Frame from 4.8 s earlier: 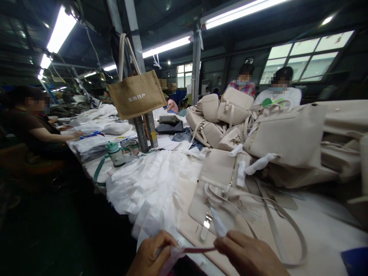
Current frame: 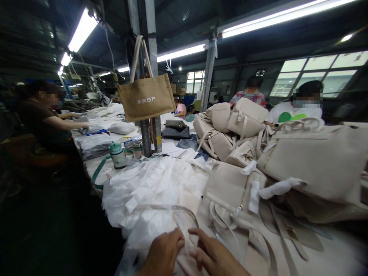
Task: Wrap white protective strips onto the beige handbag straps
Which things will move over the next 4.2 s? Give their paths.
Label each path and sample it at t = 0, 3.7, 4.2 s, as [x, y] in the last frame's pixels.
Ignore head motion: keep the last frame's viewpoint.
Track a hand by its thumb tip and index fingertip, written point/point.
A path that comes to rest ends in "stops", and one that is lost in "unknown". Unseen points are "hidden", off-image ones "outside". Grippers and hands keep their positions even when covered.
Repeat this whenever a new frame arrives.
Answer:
beige handbag with straps: [227, 201] [229, 219] [227, 219]
right hand: [193, 251]/[188, 232] outside/[206, 275] [209, 269]/outside

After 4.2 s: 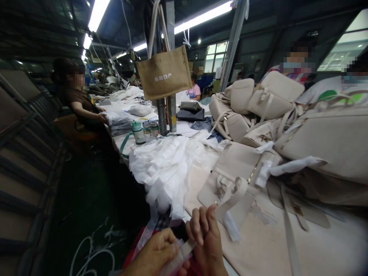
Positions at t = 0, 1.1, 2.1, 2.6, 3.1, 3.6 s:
beige handbag with straps: [231, 179] [233, 175] [233, 178] [230, 177] [233, 175] [239, 170]
white protective strip: [174, 264] [183, 237] [207, 225] [202, 228] [210, 216] [214, 204]
left hand: [181, 243]/[178, 248] [180, 226]/[179, 234] [202, 218]/[204, 225] [199, 221]/[202, 224] [200, 213]/[202, 217] [208, 195]/[210, 197]
right hand: [211, 208]/[201, 229] [209, 208]/[213, 212] unknown

